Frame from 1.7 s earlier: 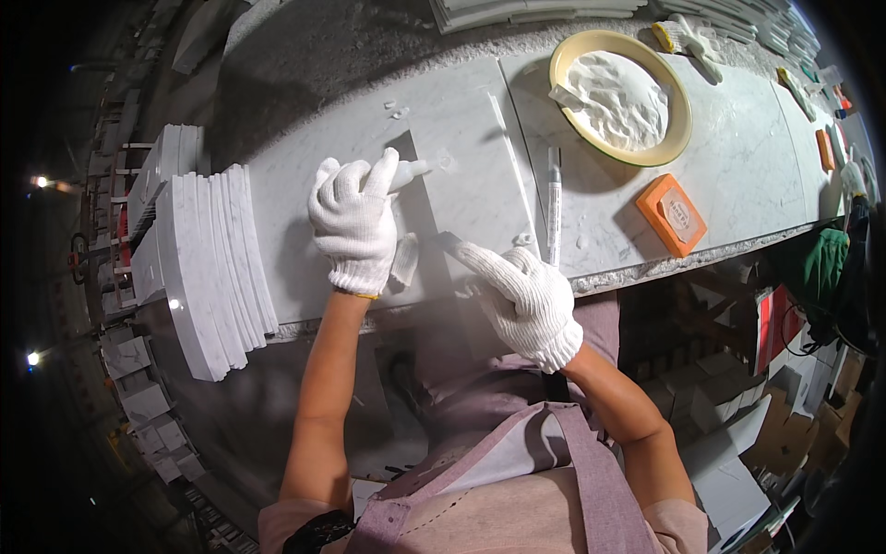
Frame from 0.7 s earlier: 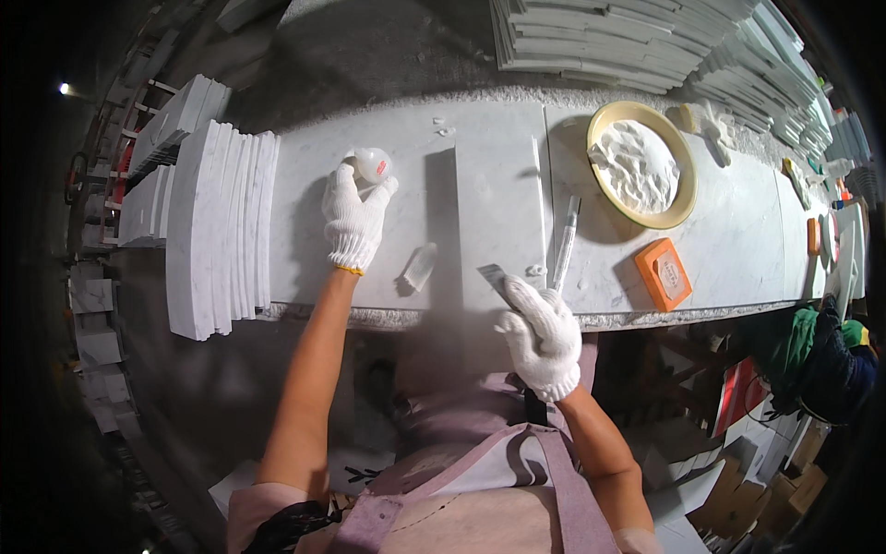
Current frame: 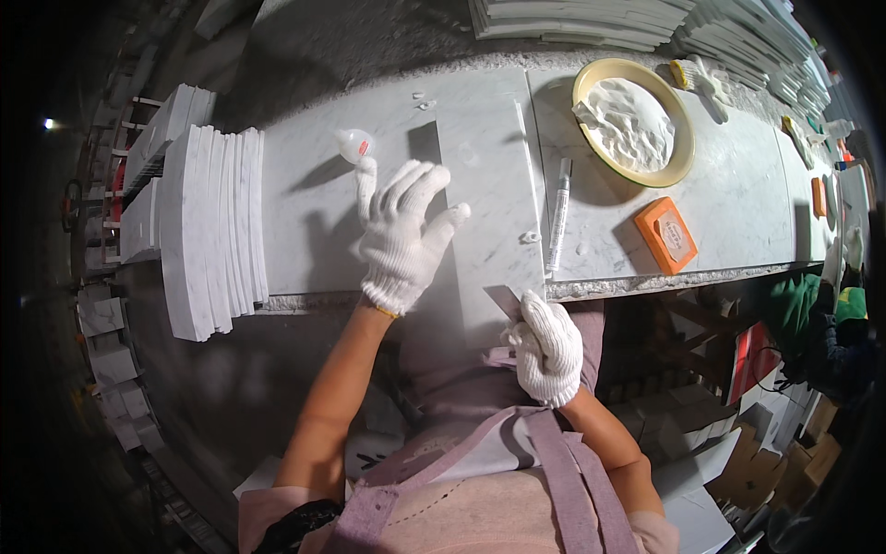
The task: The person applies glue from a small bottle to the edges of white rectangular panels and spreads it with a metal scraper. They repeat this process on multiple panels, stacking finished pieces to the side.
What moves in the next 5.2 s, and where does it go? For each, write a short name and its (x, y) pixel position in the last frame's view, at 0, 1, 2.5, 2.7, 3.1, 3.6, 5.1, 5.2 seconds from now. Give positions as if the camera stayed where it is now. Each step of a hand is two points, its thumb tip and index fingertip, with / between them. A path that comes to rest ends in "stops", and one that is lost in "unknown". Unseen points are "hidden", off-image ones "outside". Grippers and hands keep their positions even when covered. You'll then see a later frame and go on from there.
dark metal scraper blade: (507, 303) (496, 285) (504, 140) (480, 141) (472, 141) (464, 139) (455, 134) (455, 137)
left hand: (463, 208)/(441, 174) (482, 171)/(471, 127) (497, 291)/(491, 234) (495, 299)/(500, 266) (491, 299)/(496, 270) (489, 299)/(495, 270) stops
right hand: (522, 336)/(516, 295) (518, 317)/(510, 280) (533, 167)/(521, 133) (514, 161)/(498, 137) (516, 163)/(490, 138) (506, 159)/(479, 135) (498, 152)/(469, 131) (497, 154)/(468, 134)

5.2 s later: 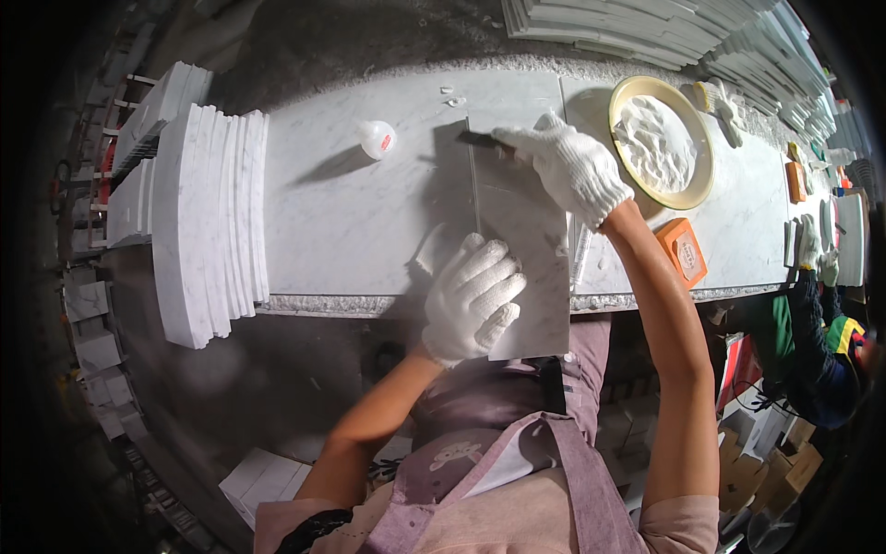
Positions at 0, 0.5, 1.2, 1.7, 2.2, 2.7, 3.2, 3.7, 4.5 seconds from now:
dark metal scraper blade: (485, 140) (567, 219) (470, 228) (504, 251) (506, 258) (513, 249) stops
silver metal scraper blade: (626, 133) (626, 133) (626, 133) (644, 145) (534, 243) (504, 271) (498, 270) (511, 262) (522, 267)
left hand: (513, 304)/(518, 278) (526, 318)/(515, 280) (492, 276)/(496, 275) (489, 289)/(490, 276) (500, 282)/(497, 278) (493, 282)/(490, 273) (493, 281)/(487, 274) (492, 281)/(482, 271) (480, 281)/(491, 261)
right hand: (528, 162)/(498, 137) (570, 283)/(574, 230) (606, 226)/(609, 193) (662, 150)/(663, 131) (554, 273)/(553, 240) (541, 289)/(524, 256) (542, 286)/(528, 255) (549, 282)/(535, 249) (552, 293)/(541, 257)

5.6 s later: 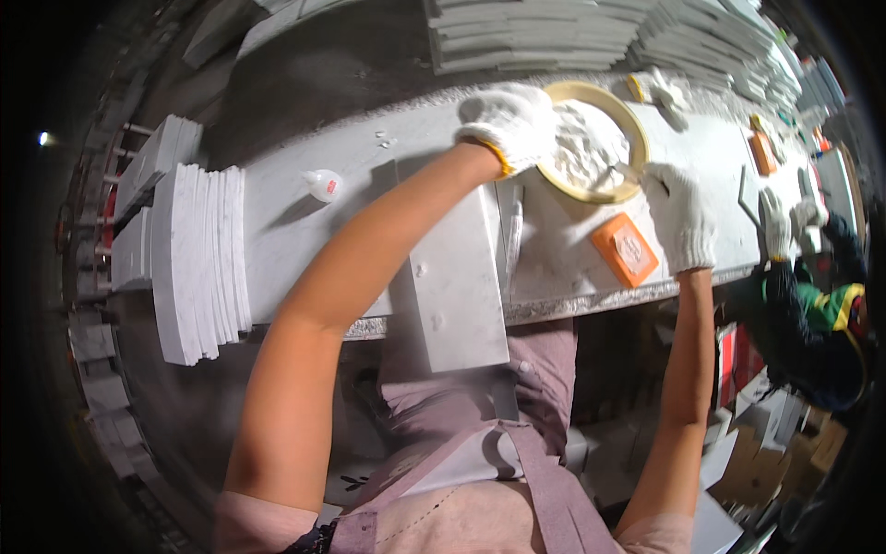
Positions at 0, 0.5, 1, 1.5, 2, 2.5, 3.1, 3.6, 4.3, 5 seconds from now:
paint marker: (514, 238) (514, 238) (514, 238) (514, 238) (514, 238) (514, 238) (554, 295) (546, 326) (540, 321) (540, 318)
gray marker cap: (518, 194) (518, 194) (518, 194) (518, 194) (518, 194) (518, 194) (562, 245) (558, 270) (592, 287) (594, 285)
left hand: (546, 129)/(532, 125) (489, 336)/(505, 285) (469, 155)/(459, 118) (494, 370)/(521, 353) (480, 353)/(490, 295) (489, 281)/(486, 215) (452, 225)/(438, 180) (450, 233)/(432, 194) (459, 214)/(441, 173) (472, 201)/(455, 162)
right hand: (644, 177)/(642, 174) (622, 274)/(628, 244) (565, 295)/(567, 269) (556, 286)/(564, 262) (510, 248)/(538, 210) (504, 242)/(525, 200) (559, 300)/(571, 251) (553, 338)/(539, 319) (537, 336)/(536, 310) (544, 319)/(538, 310)

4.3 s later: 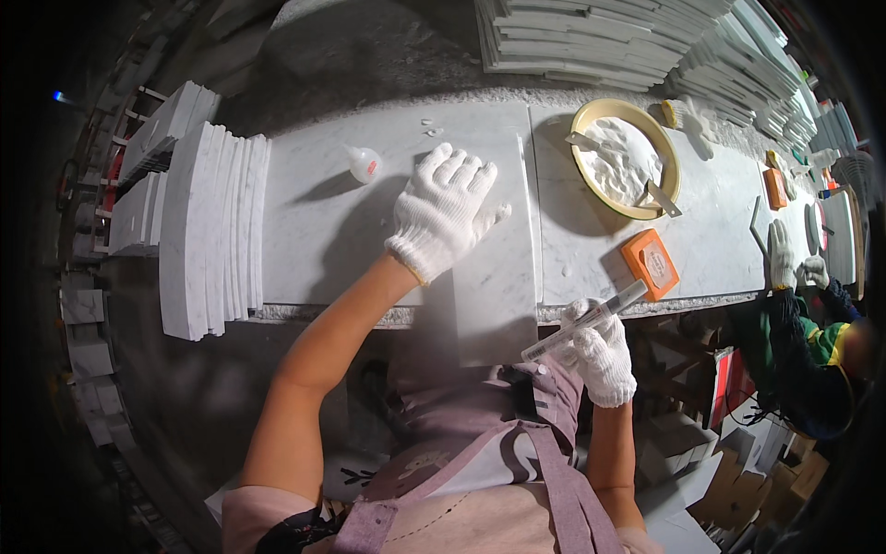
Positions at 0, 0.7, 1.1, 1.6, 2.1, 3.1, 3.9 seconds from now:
dark metal scraper blade: (587, 143) (587, 143) (587, 143) (587, 143) (573, 148) (497, 147) (489, 157)
paint marker: (584, 321) (586, 319) (577, 306) (541, 280) (509, 308) (500, 297) (503, 296)
gray marker cap: (631, 294) (634, 292) (629, 300) (584, 264) (553, 279) (545, 269) (548, 269)
left hand: (502, 212)/(488, 169) (515, 201)/(501, 160) (497, 329)/(491, 286) (488, 309)/(479, 277) (474, 339)/(478, 324) (460, 332)/(467, 320) (457, 331)/(462, 308)
right hand: (574, 337)/(568, 312) (579, 321)/(573, 313) (572, 306)/(566, 287) (564, 285)/(557, 259) (583, 143)/(584, 134) (532, 165)/(519, 147) (525, 173)/(510, 158)

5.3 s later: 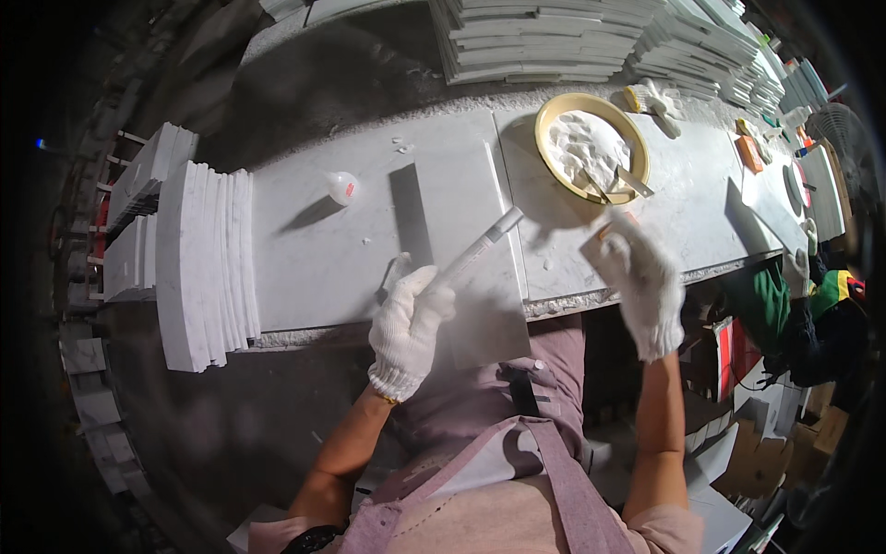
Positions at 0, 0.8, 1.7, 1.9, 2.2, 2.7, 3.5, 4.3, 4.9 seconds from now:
paint marker: (471, 252) (557, 288) (574, 295) (582, 293) (617, 257) (548, 192) (518, 187) stops
gray marker cap: (508, 220) (498, 297) (519, 322) (515, 328) (508, 312) (500, 292) (490, 300) stops
left hand: (448, 297)/(437, 275) (503, 322)/(488, 274) (520, 327)/(524, 331) (496, 319)/(503, 337) (451, 305)/(456, 302) (496, 299)/(488, 290) (493, 308)/(481, 291) stops
right hand: (603, 247)/(600, 211) (564, 282)/(533, 268) (528, 296)/(523, 308) (556, 285)/(544, 292) (600, 237)/(579, 234) (499, 182)/(507, 178) (485, 177)/(492, 170) (480, 177)/(492, 169) (489, 177)/(496, 172)

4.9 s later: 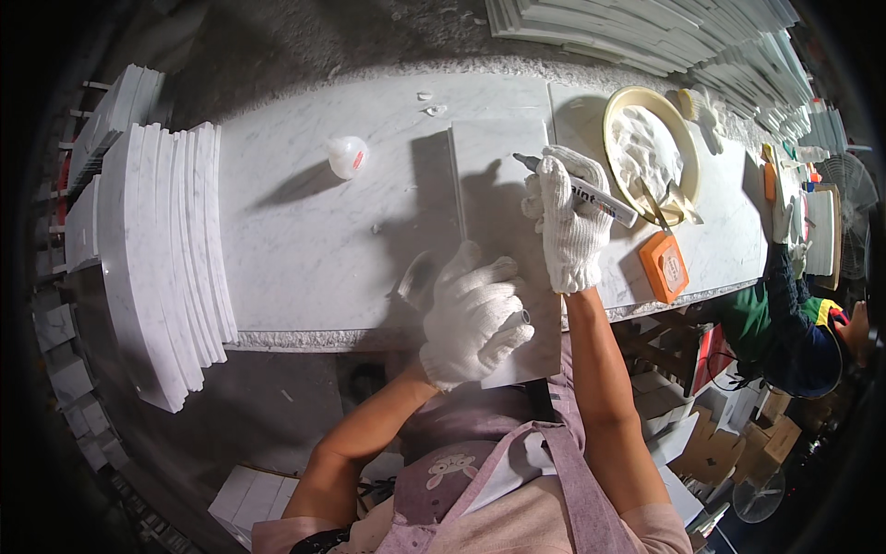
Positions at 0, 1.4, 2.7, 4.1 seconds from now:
paint marker: (579, 190) (627, 302) (635, 353) (654, 368)
gray marker cap: (526, 317) (515, 250) hidden hidden
left hand: (529, 331)/(518, 308) (520, 263)/(499, 239) (514, 244)/(519, 224) (556, 218)/(557, 189)
right hand: (542, 168)/(546, 159) (618, 287)/(618, 257) (612, 347)/(624, 315) (656, 363)/(655, 331)

